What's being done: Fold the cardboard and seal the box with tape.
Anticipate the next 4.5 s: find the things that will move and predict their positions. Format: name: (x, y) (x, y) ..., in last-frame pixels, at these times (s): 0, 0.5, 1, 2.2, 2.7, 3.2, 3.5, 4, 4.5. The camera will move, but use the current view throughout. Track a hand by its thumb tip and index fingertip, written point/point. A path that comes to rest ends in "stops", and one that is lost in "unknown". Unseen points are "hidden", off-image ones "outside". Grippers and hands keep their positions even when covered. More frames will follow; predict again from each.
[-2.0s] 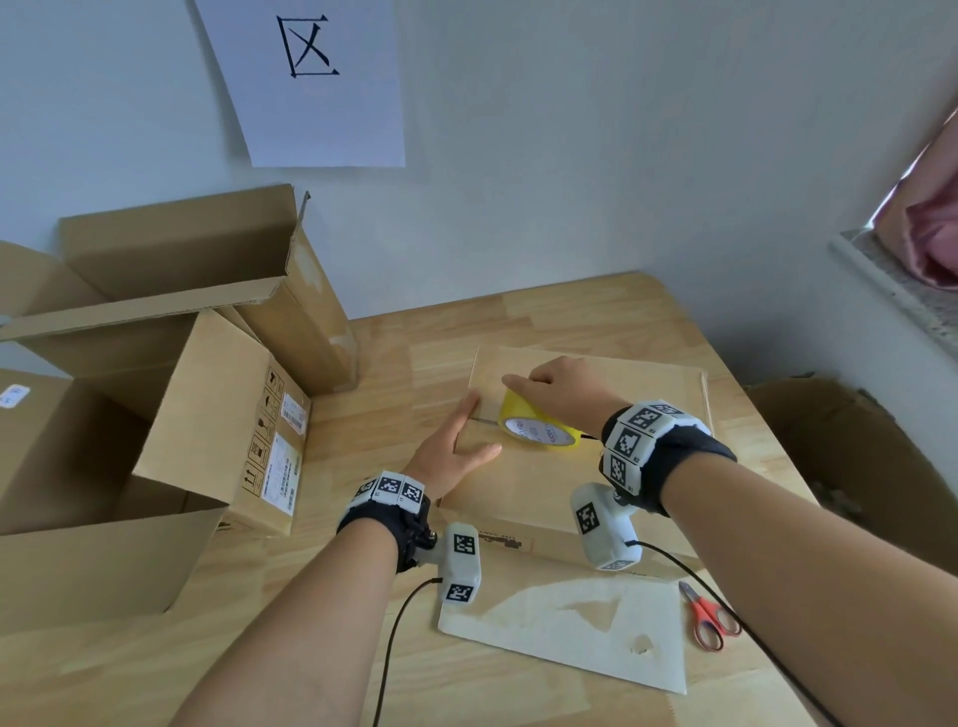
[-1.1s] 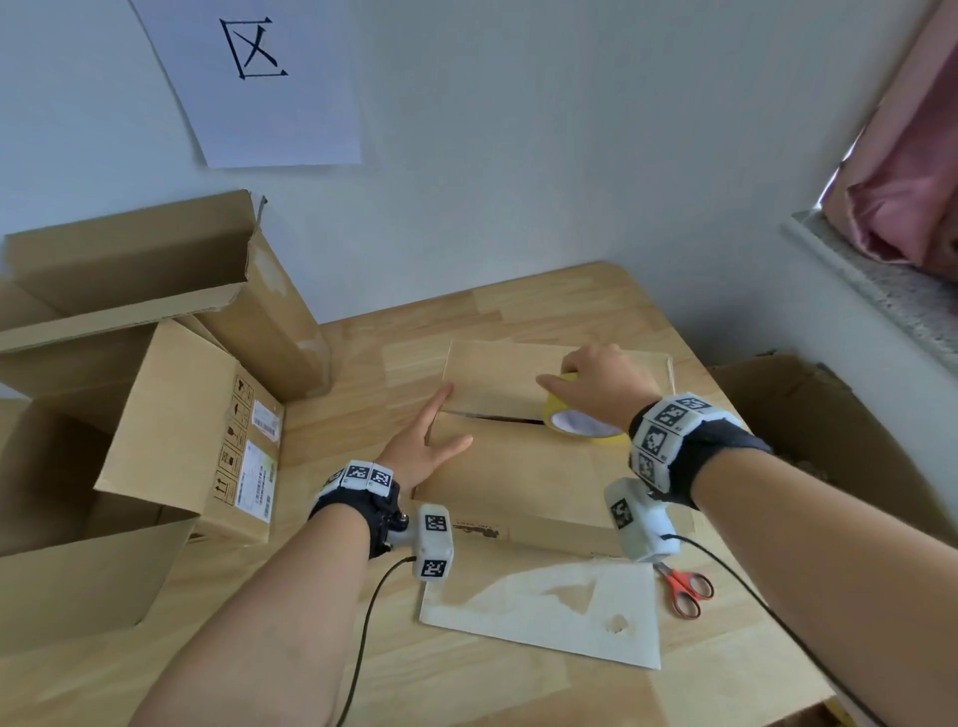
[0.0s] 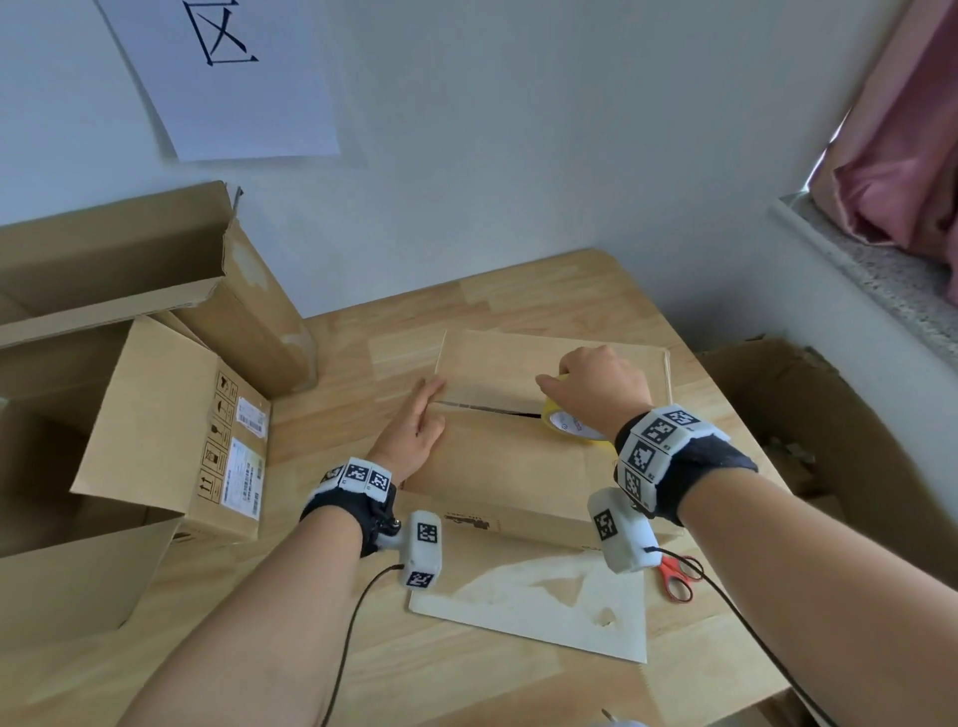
brown cardboard box with center seam: (531, 447) (535, 451) (538, 445) (549, 451) (548, 448) (546, 445) (548, 441) (500, 405) (493, 395)
yellow tape roll: (573, 417) (563, 422) (564, 418) (600, 422) (606, 410) (612, 414) (624, 414) (547, 374) (556, 380)
left hand: (441, 415)/(447, 375) (489, 497)/(502, 379) (496, 478)/(490, 369) (504, 478)/(491, 375) (505, 476)/(490, 375) (494, 457)/(447, 373) (489, 440)/(453, 376) (436, 391)/(411, 336) (429, 383)/(410, 324)
right hand: (547, 371)/(571, 386) (545, 376)/(568, 385) (553, 376)/(575, 390) (573, 391)/(595, 387) (582, 394)/(594, 373) (591, 388)/(604, 378) (590, 382)/(606, 380) (523, 344)/(532, 342) (529, 338)/(534, 345)

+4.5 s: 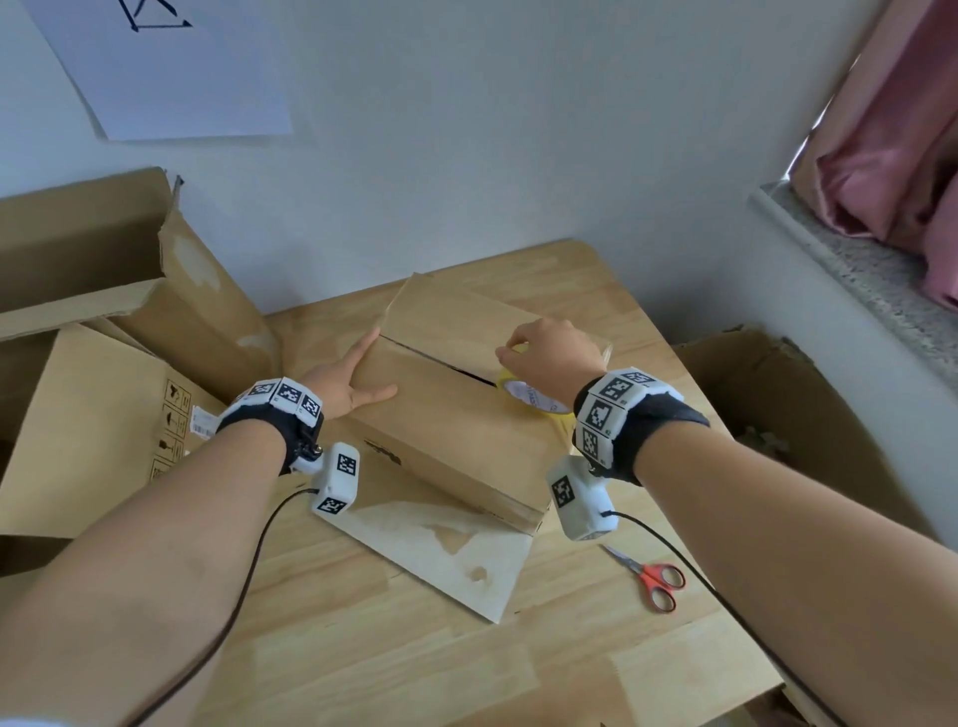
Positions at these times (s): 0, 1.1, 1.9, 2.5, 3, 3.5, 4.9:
brown cardboard box with center seam: (467, 402) (471, 397) (472, 399) (475, 396) (482, 396) stops
yellow tape roll: (531, 390) (524, 391) (522, 391) (537, 391) (614, 416) (621, 442) (619, 454)
left hand: (397, 392)/(377, 327) (432, 373)/(403, 319) (443, 384)/(428, 343) (472, 411)/(440, 348) (473, 411)/(440, 347) (473, 412)/(441, 347) (474, 481)/(522, 370)
right hand: (503, 346)/(509, 352) (503, 354)/(511, 359) (501, 349)/(511, 356) (511, 347)/(541, 367) (567, 364)/(592, 369) (577, 392)/(586, 377) (578, 398)/(581, 353)

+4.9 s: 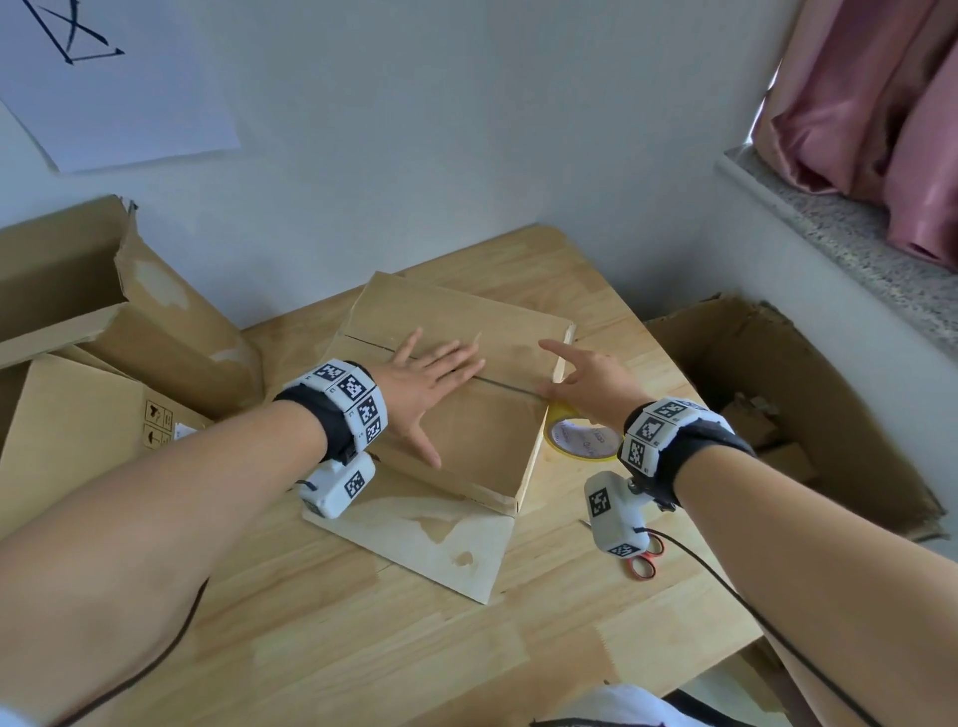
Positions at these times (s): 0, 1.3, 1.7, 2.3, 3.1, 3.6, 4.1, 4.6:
brown cardboard box with center seam: (449, 387) (450, 377) (455, 376) (461, 376) stops
yellow tape roll: (581, 430) (575, 414) (580, 415) (580, 415) (573, 397) (589, 418) (591, 416) (589, 408)
left hand: (441, 470)/(481, 358) (448, 458)/(476, 345) (455, 448)/(478, 338) (457, 435)/(490, 331) (467, 429)/(486, 326) stops
right hand: (536, 379)/(537, 335) (535, 371)/(531, 346) (538, 368)/(538, 359) (542, 367)/(542, 352) (548, 356)/(569, 363) (551, 370)/(576, 402) (550, 373)/(589, 397) (557, 364)/(582, 396)

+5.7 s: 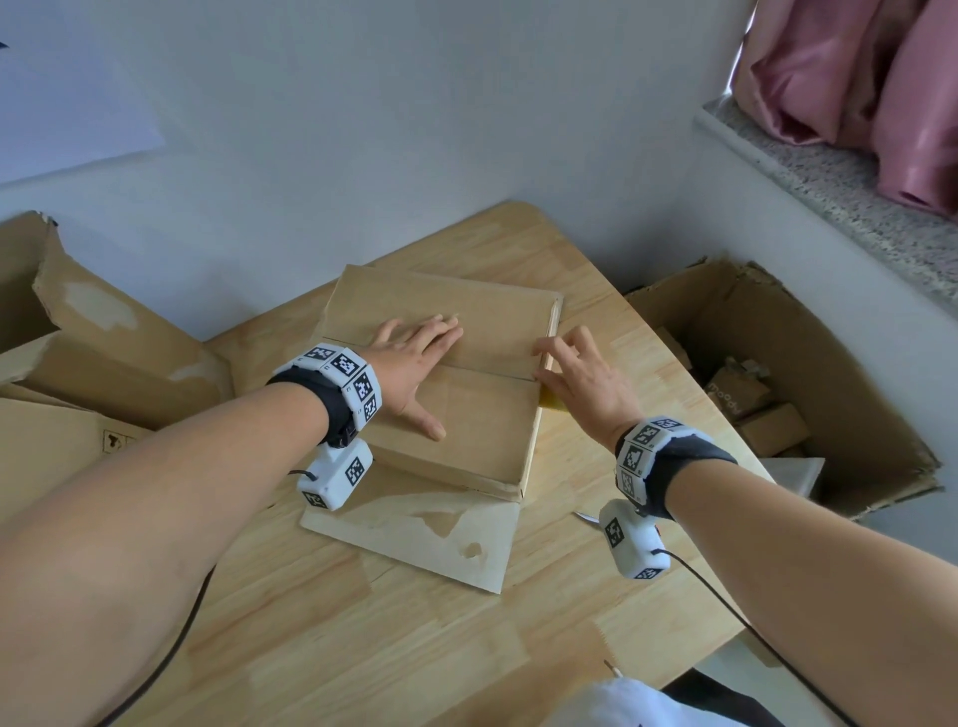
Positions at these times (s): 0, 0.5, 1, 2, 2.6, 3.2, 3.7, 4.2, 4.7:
brown cardboard box with center seam: (440, 381) (438, 382) (430, 388) (433, 385) (407, 377) (376, 356) stops
yellow tape roll: (551, 396) (550, 397) (550, 401) (550, 403) (540, 422) (478, 442) stops
left hand: (447, 438)/(460, 324) (447, 439)/(458, 325) (425, 415)/(396, 352) (412, 376)/(386, 337) (479, 466)/(472, 373) (444, 422)/(432, 368) (447, 413)/(433, 367) (454, 406)/(434, 365) (454, 406)/(435, 364)
right hand: (536, 368)/(537, 352) (549, 382)/(528, 371) (544, 378)/(525, 369) (546, 372)/(524, 371) (511, 400)/(522, 364) (462, 419)/(462, 434) (463, 432)/(468, 438) (457, 428)/(476, 442) (512, 405)/(517, 427)

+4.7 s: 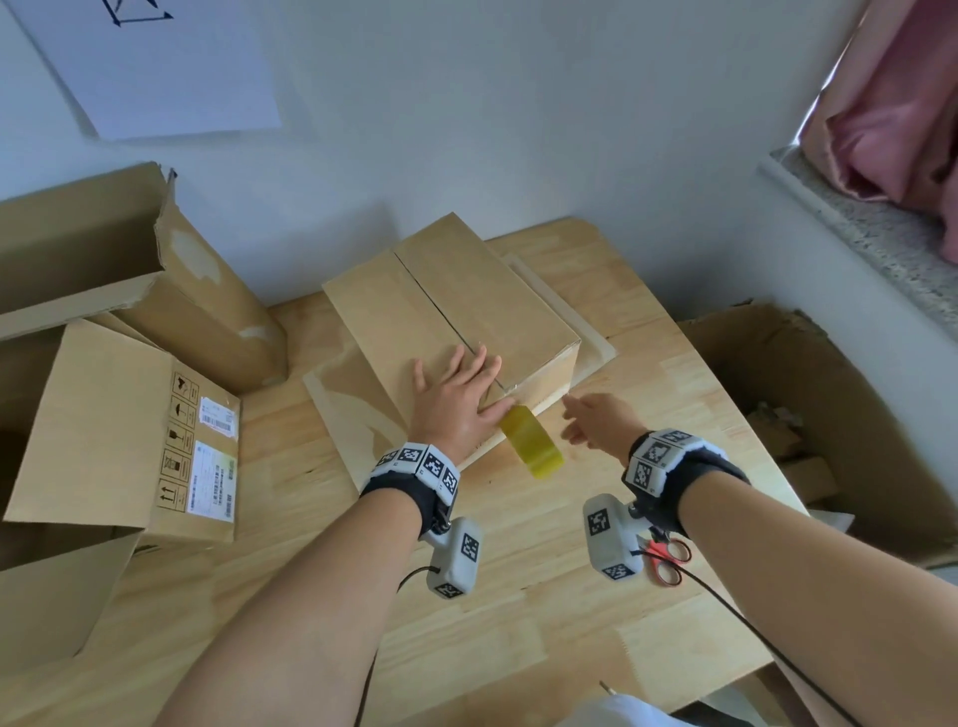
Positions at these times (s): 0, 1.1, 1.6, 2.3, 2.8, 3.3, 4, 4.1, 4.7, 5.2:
brown cardboard box with center seam: (449, 333) (447, 328) (447, 329) (501, 337) stops
yellow tape roll: (530, 441) (530, 441) (530, 441) (530, 441) (486, 471) (485, 485) stops
red-handled scissors: (662, 556) (625, 519) (638, 473) (535, 393) (502, 414) (506, 421) (501, 422) (500, 431) (491, 496) (482, 491)
left hand: (513, 395)/(497, 354) (513, 395)/(496, 355) (512, 397)/(497, 355) (493, 423)/(497, 378) (469, 437)/(465, 446) (494, 449)/(483, 443) (490, 462)/(490, 454) (492, 459)/(492, 456) (484, 446)/(484, 452) (488, 450)/(487, 455)
right hand: (565, 404)/(564, 426) (625, 523)/(619, 498) (630, 485)/(633, 468) (543, 381)/(536, 372) (529, 389)/(530, 377) (532, 393)/(537, 382) (534, 388)/(525, 376) (530, 397)/(520, 387) (510, 480)/(555, 473) (522, 466)/(537, 476)

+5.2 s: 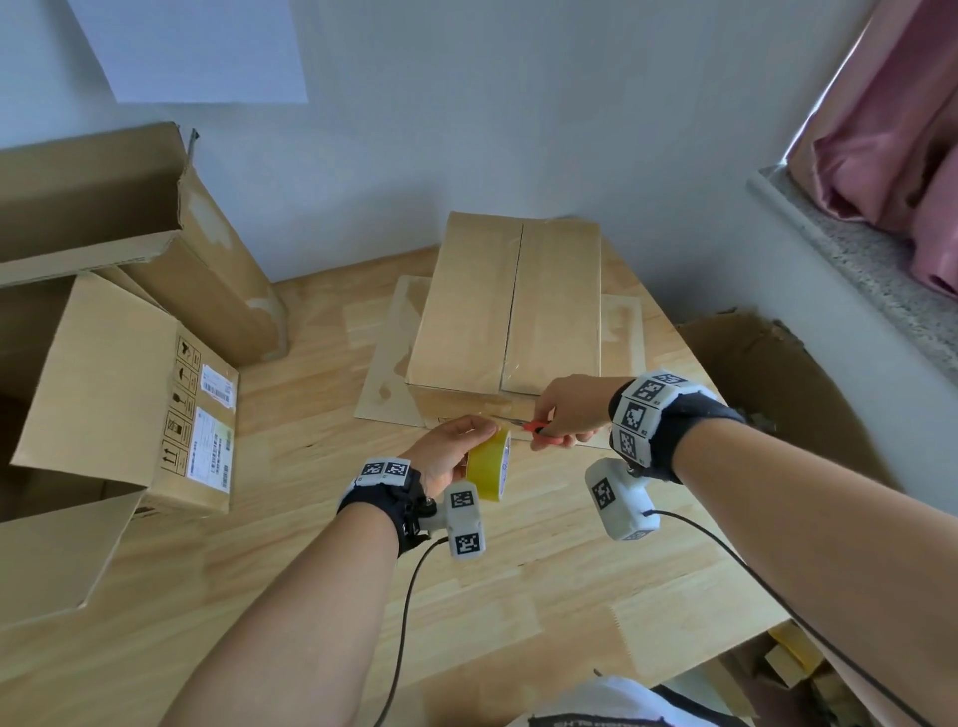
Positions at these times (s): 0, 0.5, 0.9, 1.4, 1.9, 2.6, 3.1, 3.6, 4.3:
yellow tape roll: (488, 463) (478, 472) (467, 483) (507, 506) (567, 499) (639, 482) (705, 488) (725, 468) (725, 468)
red-handled scissors: (533, 427) (516, 434) (601, 470) (639, 481) (624, 485) (610, 499) stops
left hand: (497, 427)/(496, 431) (493, 434)/(496, 437) (478, 451)/(480, 447) (513, 476)/(518, 470) (569, 472)/(578, 461) (629, 460)/(643, 446) (582, 454)/(589, 460) (456, 346)/(470, 349) (474, 373)/(500, 356)
right hand: (533, 441)/(547, 449) (507, 452)/(532, 451) (594, 487)/(613, 493) (642, 497)/(642, 488) (635, 488)/(642, 490) (644, 454)/(647, 451) (712, 470)/(688, 458) (588, 437)/(578, 440) (497, 413)/(497, 417)

